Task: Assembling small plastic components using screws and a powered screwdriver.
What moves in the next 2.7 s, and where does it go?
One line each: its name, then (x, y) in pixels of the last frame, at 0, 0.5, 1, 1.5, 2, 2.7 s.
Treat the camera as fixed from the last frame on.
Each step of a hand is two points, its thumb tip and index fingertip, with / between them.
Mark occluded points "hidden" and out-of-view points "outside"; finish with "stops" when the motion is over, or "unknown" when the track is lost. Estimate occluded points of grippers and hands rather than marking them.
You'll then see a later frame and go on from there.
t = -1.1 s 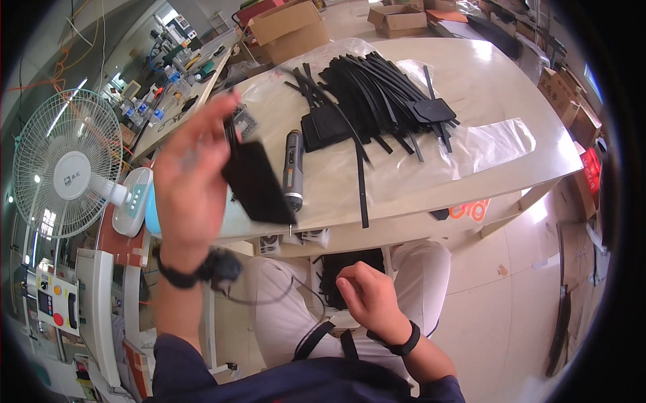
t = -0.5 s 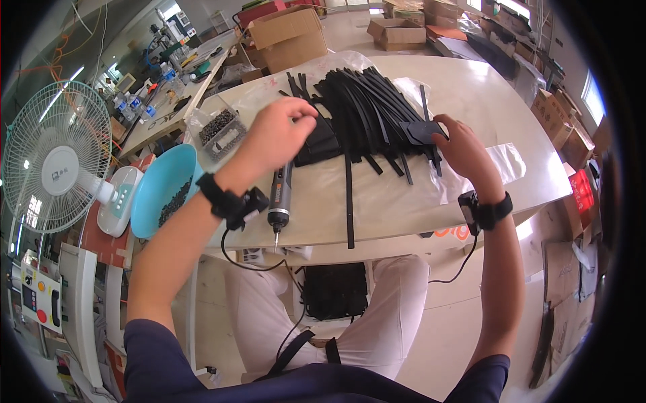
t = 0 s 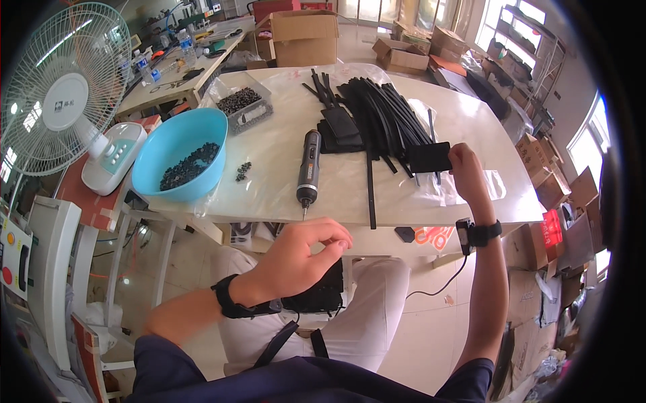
black luggage tag without strap: (429, 157) (299, 255) (278, 274) (283, 281) (256, 266) (264, 295)
left hand: (342, 246)/(348, 245) (311, 260)/(332, 263) (283, 274)/(290, 278) (294, 277)/(297, 268) (265, 270)/(272, 284) (268, 302)/(276, 307)
right hand: (451, 153)/(452, 154) (353, 263)/(354, 247) (323, 280)/(322, 282) (319, 290)/(319, 308) (326, 298)/(326, 305) (308, 307)/(300, 317)

